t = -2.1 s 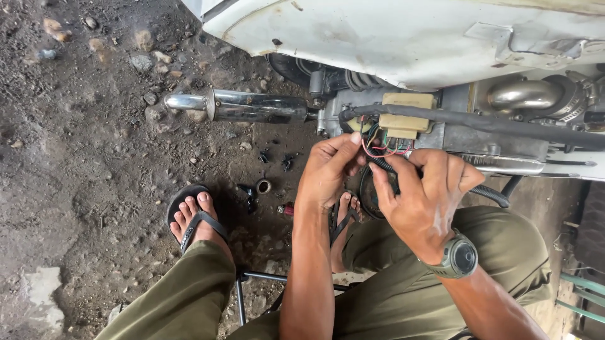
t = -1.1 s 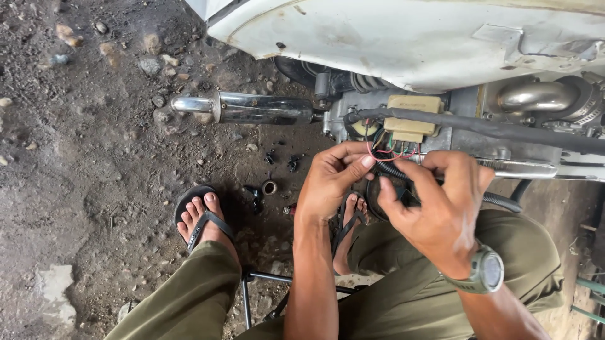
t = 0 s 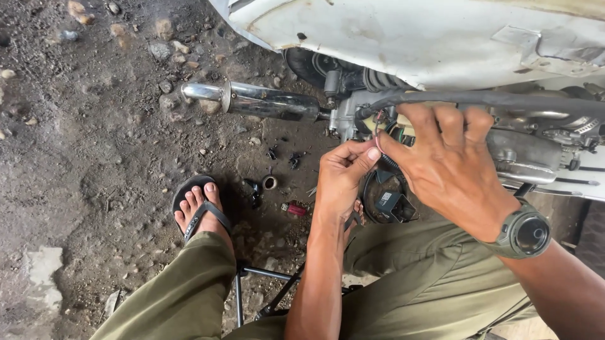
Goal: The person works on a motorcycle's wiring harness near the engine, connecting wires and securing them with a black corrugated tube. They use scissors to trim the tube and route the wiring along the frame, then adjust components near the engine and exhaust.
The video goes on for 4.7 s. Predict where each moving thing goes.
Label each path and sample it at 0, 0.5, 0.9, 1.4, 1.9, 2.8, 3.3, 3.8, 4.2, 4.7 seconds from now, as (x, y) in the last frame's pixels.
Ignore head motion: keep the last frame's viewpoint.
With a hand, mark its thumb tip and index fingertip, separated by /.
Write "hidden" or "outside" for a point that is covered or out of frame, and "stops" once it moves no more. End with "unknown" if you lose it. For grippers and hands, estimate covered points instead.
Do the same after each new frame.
black corrugated tube: (389, 162) (390, 162) (389, 160) (388, 160) (385, 159) (384, 161) (375, 147) (389, 164) (392, 164) (398, 163)
beige ignition module: (405, 123) (409, 126) (411, 125) (409, 126) (409, 122) (411, 119) (411, 118) (412, 119) (411, 116) (415, 112)
thick gray sleeved cable: (487, 98) (474, 89) (474, 90) (469, 90) (462, 86) (463, 82) (463, 76) (465, 81) (463, 74) (463, 65)
left hand: (376, 152)/(378, 146) (373, 150)/(372, 141) (373, 148)/(372, 145) (369, 140)/(369, 138) (366, 135)/(372, 136) (362, 142)/(357, 147) (383, 157)/(365, 145) (378, 145)/(373, 131) (374, 141)/(374, 130) (372, 153)/(373, 143)
right hand: (426, 146)/(390, 142) (394, 139)/(403, 145) (396, 148)/(404, 144) (398, 141)/(406, 144) (392, 144)/(399, 139) (388, 145)/(398, 140) (387, 146)/(401, 143) (394, 146)/(406, 141) (387, 144)/(395, 136) (396, 148)/(396, 136)

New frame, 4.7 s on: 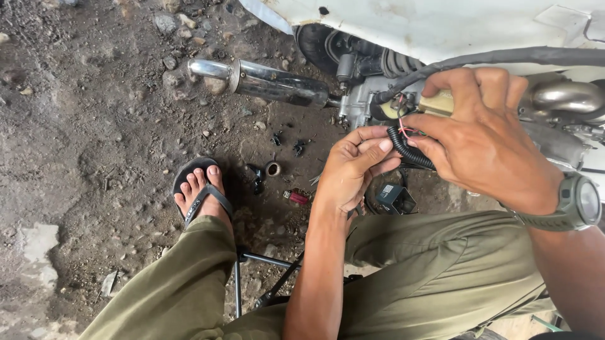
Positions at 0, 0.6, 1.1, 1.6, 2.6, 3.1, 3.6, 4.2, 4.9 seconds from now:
black corrugated tube: (412, 156) (410, 152) (419, 157) (432, 164) (409, 151) (407, 154) (415, 156) (408, 157) (408, 155)
beige ignition module: (437, 103) (434, 97) (434, 92) (428, 94) (452, 100) (465, 103) stops
thick gray sleeved cable: (492, 56) (491, 45) (496, 27) (490, 24) (481, 37) (512, 81) stops
right hand: (414, 140)/(414, 127) (409, 138)/(417, 129) (403, 147)/(417, 126) (399, 141)/(420, 126) (409, 114)/(434, 121) (400, 160)/(420, 155) (416, 155)/(424, 154) (417, 154)/(424, 161) (420, 156)/(427, 170)

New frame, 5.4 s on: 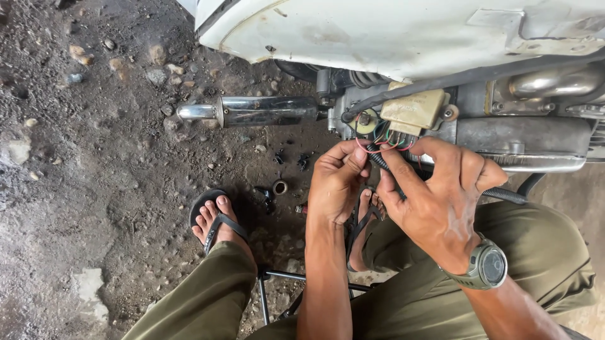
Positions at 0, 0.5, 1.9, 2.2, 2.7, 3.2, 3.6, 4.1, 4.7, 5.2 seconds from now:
black corrugated tube: (381, 161) (384, 160) (388, 171) (388, 172) (385, 167) (387, 166) (390, 165) (406, 170) (490, 181) (508, 165)
thin red and colored wires: (378, 148) (378, 145) (383, 154) (382, 157) (380, 156) (380, 153) (376, 149) (376, 148) (380, 144) (393, 143)
left hand: (364, 152)/(369, 146) (369, 153)/(376, 152) (370, 160)/(374, 152) (372, 159)/(377, 154) (368, 151)/(370, 150) (369, 147)/(366, 150) (354, 152)/(359, 152) (367, 155)/(368, 141) (371, 151)/(361, 139) (433, 195)/(399, 172)
right hand: (390, 164)/(383, 148) (384, 167)/(385, 144) (390, 170)/(397, 168) (386, 166)/(404, 183) (378, 165)/(404, 183) (380, 159)/(394, 163) (382, 165)/(401, 162) (400, 176)/(434, 165) (503, 190)/(540, 185) (532, 158)/(547, 145)

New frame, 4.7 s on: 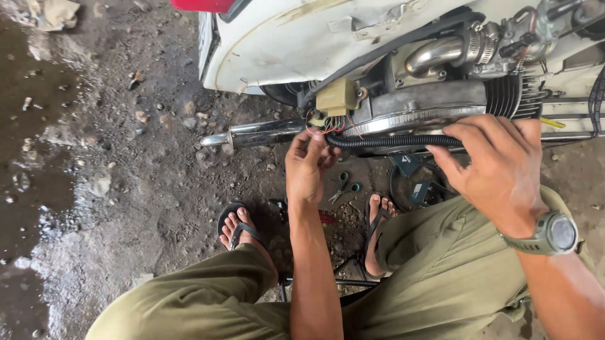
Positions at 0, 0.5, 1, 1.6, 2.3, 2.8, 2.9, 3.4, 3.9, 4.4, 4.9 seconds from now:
black corrugated tube: (416, 141) (407, 118) (409, 94) (419, 89) (467, 80) (470, 71) (467, 70) (462, 70) (456, 75) (459, 95) (454, 89)
left hand: (320, 135)/(319, 130) (354, 151)/(332, 141) (320, 121)/(294, 92) (340, 113)/(313, 73) (317, 104)/(308, 80) (273, 119)/(279, 104) (268, 128)/(274, 117) (307, 132)/(300, 119) (309, 125)/(312, 119) (299, 126)/(300, 117) (356, 156)/(326, 142)
right hand: (426, 145)/(449, 133) (429, 112)/(433, 98) (433, 95)/(428, 79) (439, 95)/(438, 77) (500, 100)/(502, 72) (505, 101)/(516, 72) (506, 98)/(515, 75) (495, 80)/(497, 55) (489, 78)/(487, 63) (478, 101)/(494, 70) (468, 89)/(479, 71)

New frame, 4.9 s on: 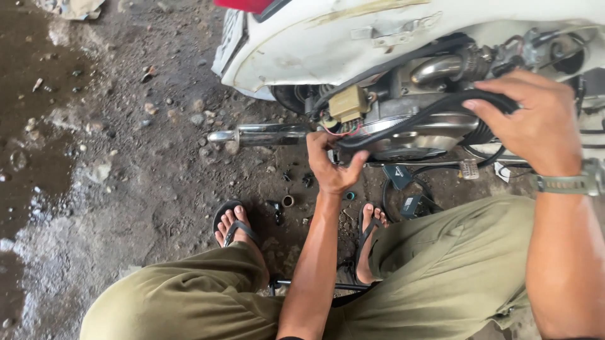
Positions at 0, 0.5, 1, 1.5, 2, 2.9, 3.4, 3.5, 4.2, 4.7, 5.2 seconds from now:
black corrugated tube: (454, 100) (498, 112) (594, 140) outside (601, 113) outside (598, 104) (596, 103) (590, 101) (597, 100) (603, 101)
left hand: (364, 154)/(335, 140) (393, 138)/(368, 119) (545, 144)/(537, 123) (583, 140)/(600, 119) (532, 101)/(531, 111) (540, 95)/(529, 103) (537, 98)/(525, 100) (541, 98)/(528, 99) (529, 96)/(525, 97) stops
right hand: (466, 101)/(477, 86) (532, 97)/(526, 76) (557, 151)/(564, 130) (540, 122)/(547, 113) (553, 118)/(561, 106) (556, 113)/(558, 103) (555, 110)/(558, 104) (551, 110)/(555, 104) (548, 103)/(546, 101) (553, 97)/(552, 97) (559, 99)/(560, 97)

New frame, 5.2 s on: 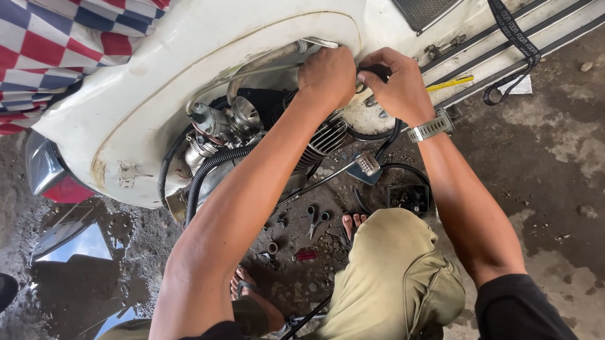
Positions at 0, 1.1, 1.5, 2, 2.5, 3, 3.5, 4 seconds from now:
black corrugated tube: (365, 71) (348, 79) (341, 82) (360, 75) (354, 83) (353, 86) (356, 85) (356, 90)
dark-handled scissors: (315, 221) hidden hidden (387, 161) (363, 118) (369, 107) (369, 101) (370, 109)
right hand: (361, 72)/(362, 69) (319, 223)/(317, 216) (318, 217)/(314, 205) (390, 168)/(377, 157) (356, 136)/(355, 131) (372, 120)/(360, 114) (373, 119)/(361, 113) (365, 130)/(362, 123)

